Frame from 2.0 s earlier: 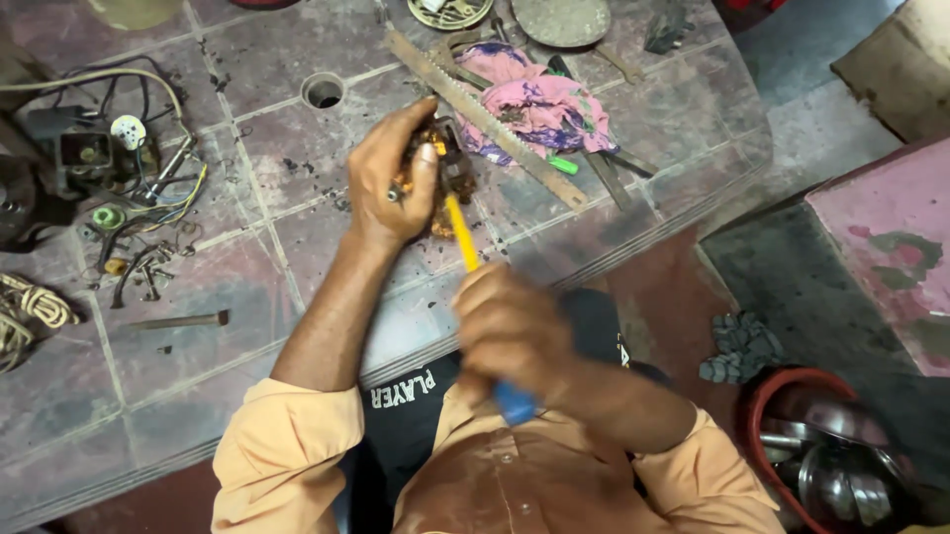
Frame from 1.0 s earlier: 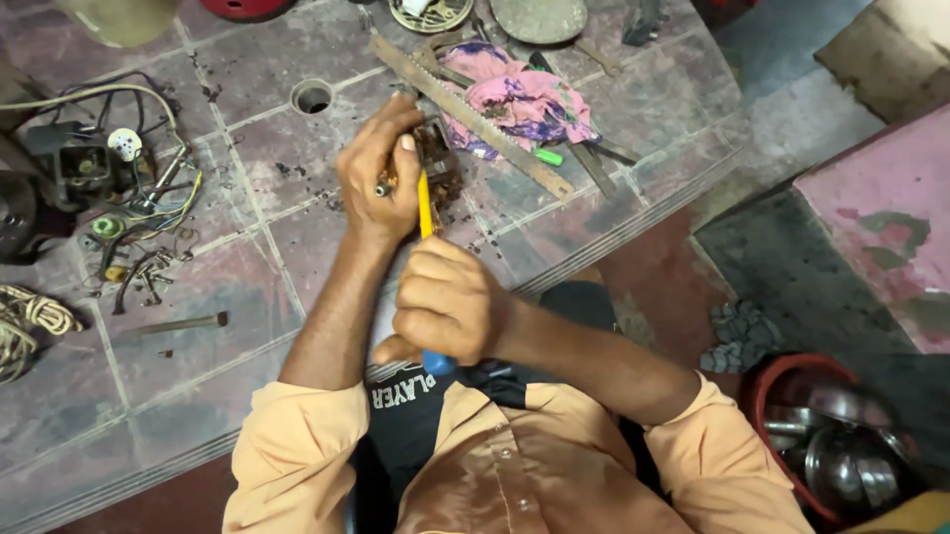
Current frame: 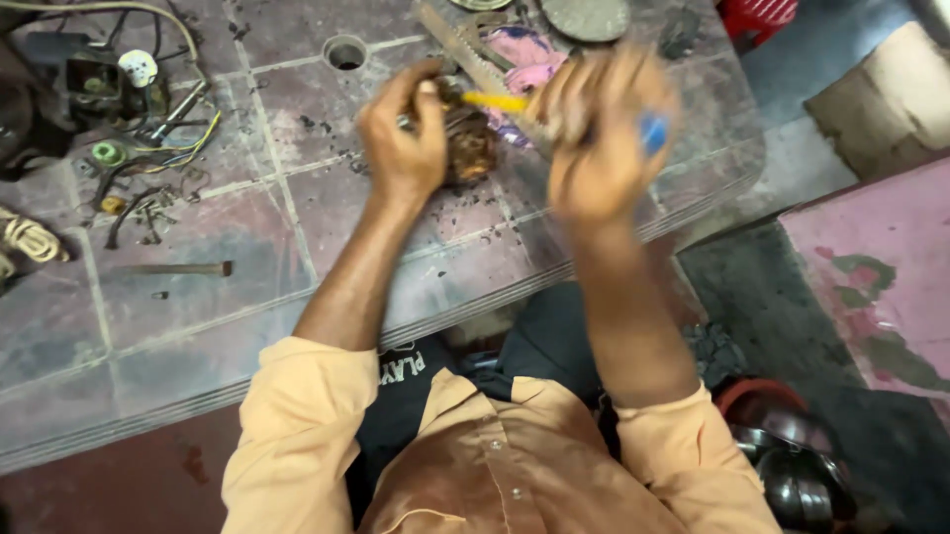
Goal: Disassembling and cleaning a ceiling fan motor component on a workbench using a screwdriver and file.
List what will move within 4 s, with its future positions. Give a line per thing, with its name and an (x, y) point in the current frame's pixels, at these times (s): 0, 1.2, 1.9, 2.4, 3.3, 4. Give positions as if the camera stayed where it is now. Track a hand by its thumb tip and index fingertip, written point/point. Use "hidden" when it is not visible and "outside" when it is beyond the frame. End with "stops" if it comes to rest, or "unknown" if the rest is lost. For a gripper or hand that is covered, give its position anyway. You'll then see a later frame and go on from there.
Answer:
fan motor with copper windings: (457, 136) (483, 160) (429, 147) (420, 150) (430, 149) (430, 149)
yellow and blue screwdriver: (512, 104) (609, 81) (481, 81) (443, 99) (457, 92) (457, 92)
left hand: (425, 88)/(435, 67) (478, 152)/(469, 124) (418, 131)/(410, 108) (400, 114)/(411, 96) (416, 119)/(426, 105) (423, 119)/(426, 102)
right hand: (632, 55)/(591, 116) outside/(747, 42) (581, 69)/(553, 82) (493, 207)/(476, 153) (574, 137)/(503, 117) (460, 142)/(464, 83)

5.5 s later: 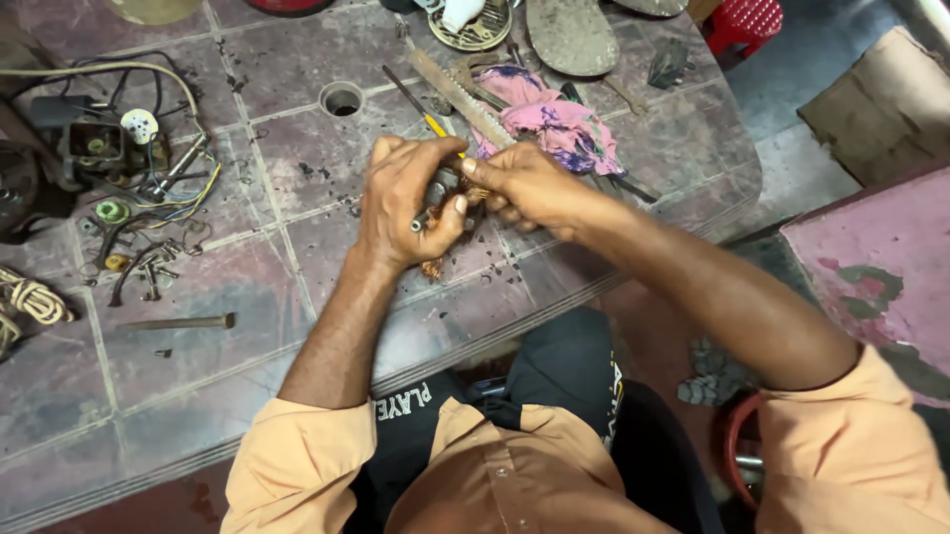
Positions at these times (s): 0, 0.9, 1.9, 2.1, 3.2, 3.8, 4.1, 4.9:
fan motor with copper windings: (450, 197) (487, 226) (457, 204) (464, 214) (461, 208) (446, 192) (435, 190) (445, 185)
left hand: (463, 203)/(458, 145) (488, 256)/(509, 181) (483, 242)/(460, 176) (482, 244)/(461, 178) (447, 224)/(450, 175) (436, 159)/(399, 170) (413, 147)/(382, 116) (407, 139)/(383, 80)
right hand: (467, 160)/(478, 199) (509, 227)/(520, 244) (505, 209)/(512, 200) (509, 193)/(517, 176) (508, 196)/(512, 184) (472, 244)/(494, 183) (452, 212)/(451, 180) (478, 165)/(479, 159)

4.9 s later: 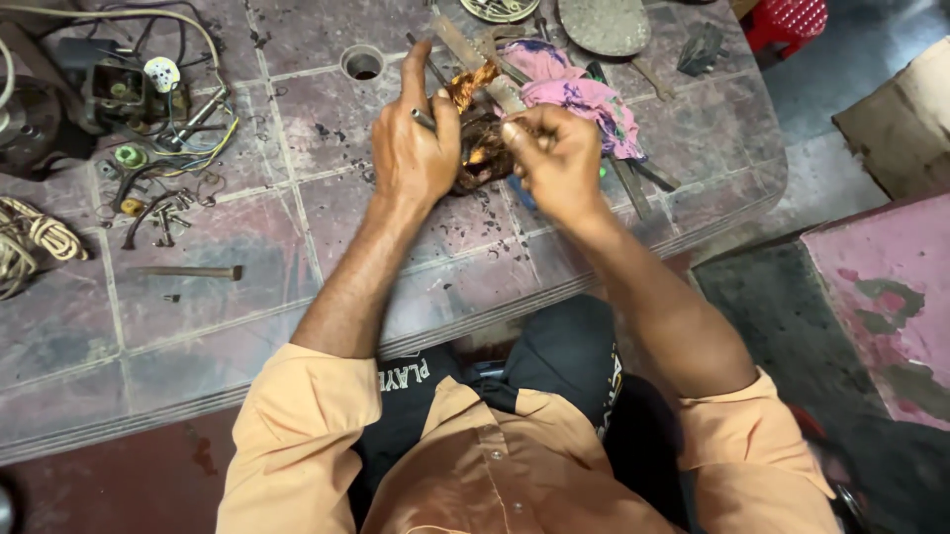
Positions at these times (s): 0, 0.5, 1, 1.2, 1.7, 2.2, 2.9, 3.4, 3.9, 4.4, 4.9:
fan motor with copper windings: (472, 145) (475, 143) (488, 148) (481, 152) (431, 123) (451, 133) (482, 116) (471, 123) (467, 106) (474, 110) (478, 116)
left hand: (439, 96)/(421, 33) (446, 86)/(417, 28) (467, 100)/(441, 23) (458, 96)/(434, 28) (381, 78)/(396, 76) (404, 79)/(414, 57) (506, 147)/(385, 29) (447, 99)/(431, 56) (460, 128)/(442, 57) (471, 114)/(445, 60) (455, 105)/(460, 61)
right hand: (507, 127)/(508, 123) (500, 138)/(496, 124) (520, 86)/(519, 87) (529, 84)/(526, 73) (480, 110)/(489, 72) (465, 147)/(484, 85) (484, 138)/(502, 91) (464, 158)/(516, 62) (467, 156)/(505, 60) (476, 165)/(478, 148) (497, 145)/(501, 148)

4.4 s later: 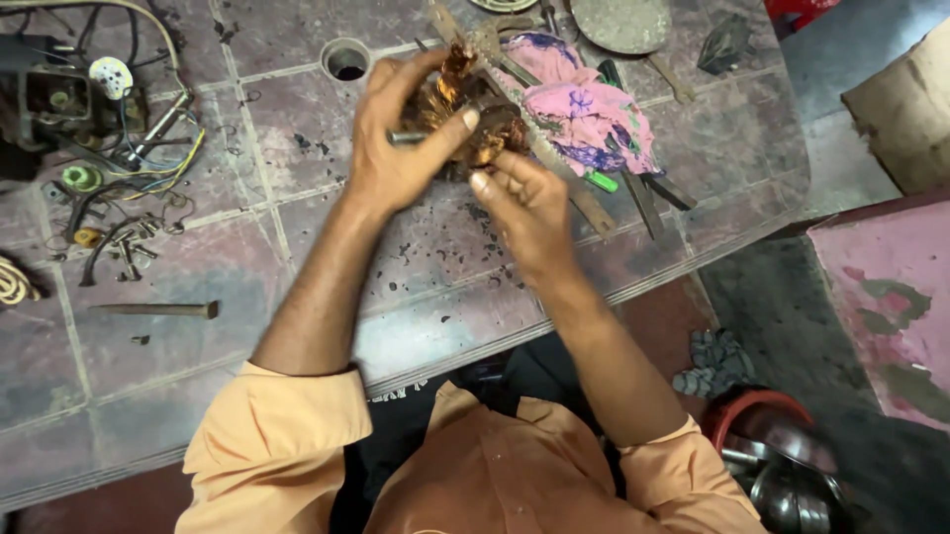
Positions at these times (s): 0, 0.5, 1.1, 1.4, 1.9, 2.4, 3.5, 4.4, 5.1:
fan motor with copper windings: (472, 119) (477, 127) (476, 132) (473, 142) (478, 145) (494, 139) (471, 143) (493, 145) (462, 154)
left hand: (469, 125)/(439, 58) (451, 117)/(456, 63) (449, 117)/(444, 71) (505, 218)/(457, 54) (482, 129)/(456, 76) (489, 118)/(464, 81) (471, 131)/(445, 92) (471, 125)/(464, 115) (433, 117)/(437, 100)
right hand: (475, 182)/(477, 162) (498, 157)/(503, 161) (500, 149)/(498, 146) (497, 147)/(492, 170) (518, 153)/(514, 173) (517, 171)/(518, 205) (483, 199)/(499, 174) (488, 198)/(508, 200) (568, 160)/(587, 113)

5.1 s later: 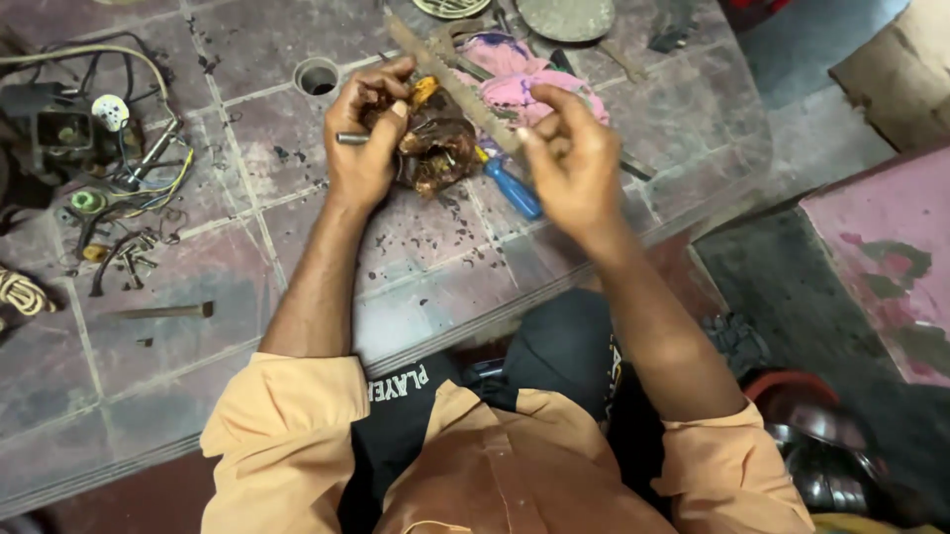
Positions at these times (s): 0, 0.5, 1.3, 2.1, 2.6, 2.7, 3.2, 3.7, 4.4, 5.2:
fan motor with copper windings: (427, 141) (406, 130) (406, 131) (402, 125) (388, 114) (377, 119) (370, 116) (379, 119) (381, 116) (386, 108)
yellow and blue screwdriver: (472, 142) (472, 142) (472, 142) (472, 142) (439, 112) (443, 120) (474, 106) (511, 84) (505, 93) (503, 93)
left hand: (397, 108)/(400, 93) (361, 87)/(362, 80) (366, 98)/(370, 81) (362, 93)/(363, 83) (328, 85)/(328, 75) (312, 86)/(315, 79) (336, 67)/(310, 75) (338, 94)/(333, 64) (328, 79)/(324, 81) (428, 166)/(310, 66)
right hand: (521, 134)/(533, 89) (540, 169)/(538, 162) (502, 191)/(509, 161) (542, 161)/(538, 157) (500, 179)/(497, 141) (504, 181)/(502, 147) (546, 165)/(550, 132) (543, 162)/(560, 124) (547, 158)/(558, 129) (547, 159)/(558, 132)

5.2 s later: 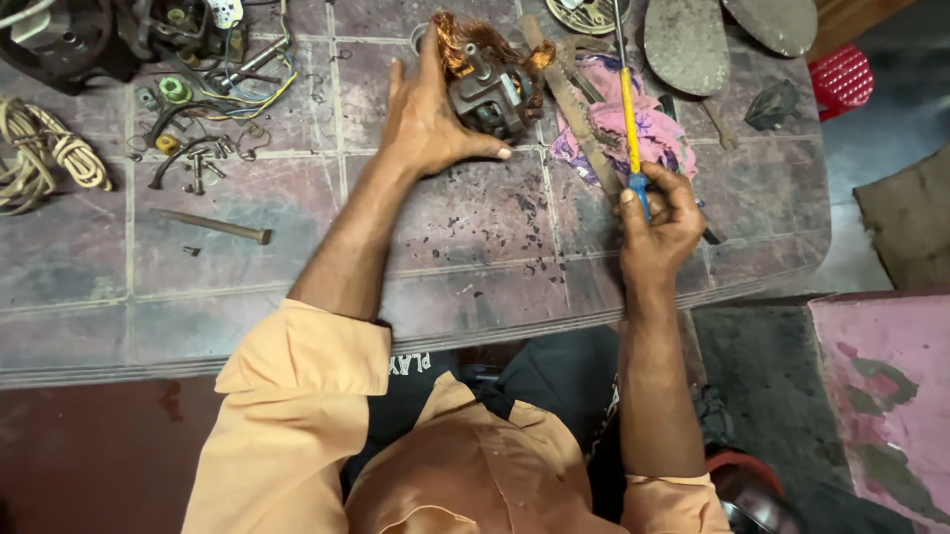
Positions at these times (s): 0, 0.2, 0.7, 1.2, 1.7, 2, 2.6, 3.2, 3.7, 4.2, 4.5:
fan motor with copper windings: (487, 89) (510, 90) (521, 120) (533, 129) (507, 102) (492, 88) (494, 87) (482, 91) (484, 130) (470, 142) (469, 141)
yellow and blue screwdriver: (629, 119) (630, 119) (627, 120) (635, 121) (628, 121) (622, 121) (621, 122) (613, 125) (610, 126) stops
left hand: (509, 159)/(426, 21) (525, 151)/(476, 40) (545, 141)/(505, 54) (529, 197)/(537, 49) (495, 84)/(490, 33) (470, 58)/(474, 29) (472, 56)/(475, 28) (464, 60)/(473, 39) (487, 66)/(477, 49) (470, 71)/(472, 80) (471, 67)/(476, 73)

